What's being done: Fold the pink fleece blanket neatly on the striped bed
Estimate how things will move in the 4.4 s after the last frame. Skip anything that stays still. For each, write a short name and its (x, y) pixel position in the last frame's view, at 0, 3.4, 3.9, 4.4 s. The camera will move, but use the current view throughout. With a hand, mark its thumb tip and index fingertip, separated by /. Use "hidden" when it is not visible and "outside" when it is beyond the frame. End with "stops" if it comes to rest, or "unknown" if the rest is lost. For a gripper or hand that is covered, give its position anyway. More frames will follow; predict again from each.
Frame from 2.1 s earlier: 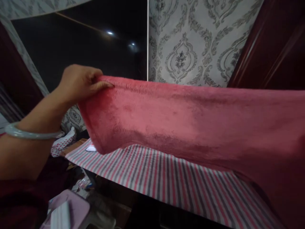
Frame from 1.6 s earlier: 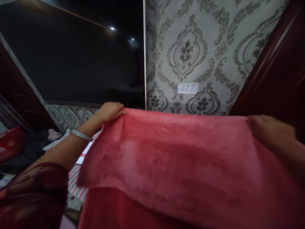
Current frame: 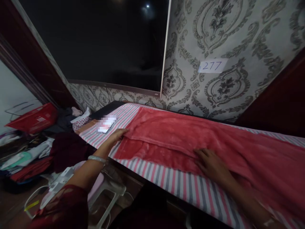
pink fleece blanket: (219, 148) (208, 155) (206, 152) (205, 149)
left hand: (130, 131)/(127, 134) (140, 111)/(136, 113) (134, 101)/(131, 101) (131, 116)/(127, 120)

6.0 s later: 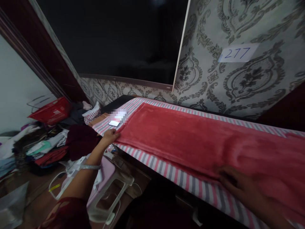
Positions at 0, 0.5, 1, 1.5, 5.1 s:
pink fleece blanket: (224, 151) (227, 147) (190, 138) (157, 131) (256, 130)
left hand: (119, 134)/(116, 136) (122, 131)/(120, 129) (122, 131)/(118, 132) (120, 133)/(119, 136) (234, 115)/(243, 117)
right hand: (219, 174)/(216, 174) (214, 165)/(210, 167) (163, 111)/(162, 107) (144, 106)/(146, 107) outside

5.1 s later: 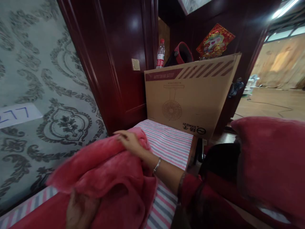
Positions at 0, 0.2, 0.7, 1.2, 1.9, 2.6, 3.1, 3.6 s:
pink fleece blanket: (98, 184) (104, 194) (104, 187) (104, 189) (89, 217) outside outside outside
left hand: (77, 183)/(90, 172) (88, 184)/(92, 173) (88, 184)/(93, 172) (89, 185)/(92, 173) (70, 186)/(70, 178) unknown
right hand: (117, 134)/(119, 130) (146, 130)/(147, 128) (136, 132)/(134, 129) (138, 112)/(138, 112) (158, 142)/(155, 136) (153, 133)/(153, 131) (95, 169)/(97, 159) (100, 176)/(95, 169)

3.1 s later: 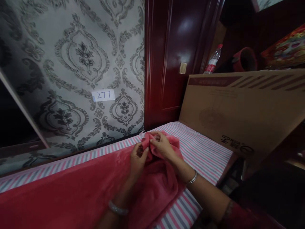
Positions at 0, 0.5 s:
left hand: (149, 148)/(147, 146) (147, 150)/(147, 153)
right hand: (149, 140)/(149, 134) (153, 146)/(150, 140)

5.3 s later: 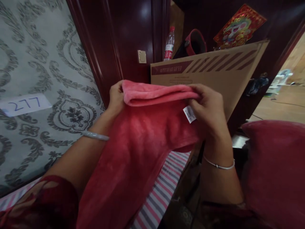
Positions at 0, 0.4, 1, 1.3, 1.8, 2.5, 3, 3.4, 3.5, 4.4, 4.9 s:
pink fleece blanket: (133, 153) (139, 156) (133, 163) (130, 165) (119, 163) (120, 165) (129, 165) (145, 156) (145, 156) (137, 162) (128, 167)
left hand: (136, 90)/(133, 89) (143, 97)/(142, 93) (127, 138)/(123, 141) (123, 138)/(122, 141) (170, 157)/(169, 153) (169, 164)/(172, 162) (146, 135)/(146, 134) (154, 121)/(152, 121) (155, 121)/(152, 121) (142, 122)/(141, 124) (136, 127)/(135, 128)
right hand: (191, 98)/(183, 90) (181, 99)/(178, 96) (180, 129)/(182, 131) (185, 131)/(186, 131) (191, 135)/(192, 135) (193, 138)/(193, 137) (188, 136)/(191, 137) (188, 136)/(189, 135) (189, 135)/(189, 134) (179, 129)/(179, 128) (181, 129)/(181, 128)

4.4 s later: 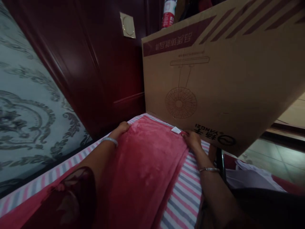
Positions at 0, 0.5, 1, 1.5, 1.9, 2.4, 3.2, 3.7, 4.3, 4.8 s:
pink fleece blanket: (122, 188) (105, 201) (89, 196) (85, 201) (84, 202) outside outside hidden hidden hidden
left hand: (130, 125)/(130, 127) (122, 133)/(121, 134) (169, 174)/(169, 171) (175, 180)/(173, 173) (172, 176)/(175, 172) (167, 227)/(171, 209) outside unknown
right hand: (183, 134)/(182, 133) (185, 134)/(184, 133) (184, 134)/(184, 133) (185, 133)/(184, 131) (187, 131)/(185, 130) (188, 133)/(186, 133) (168, 199)/(163, 199) outside/(148, 228) outside unknown

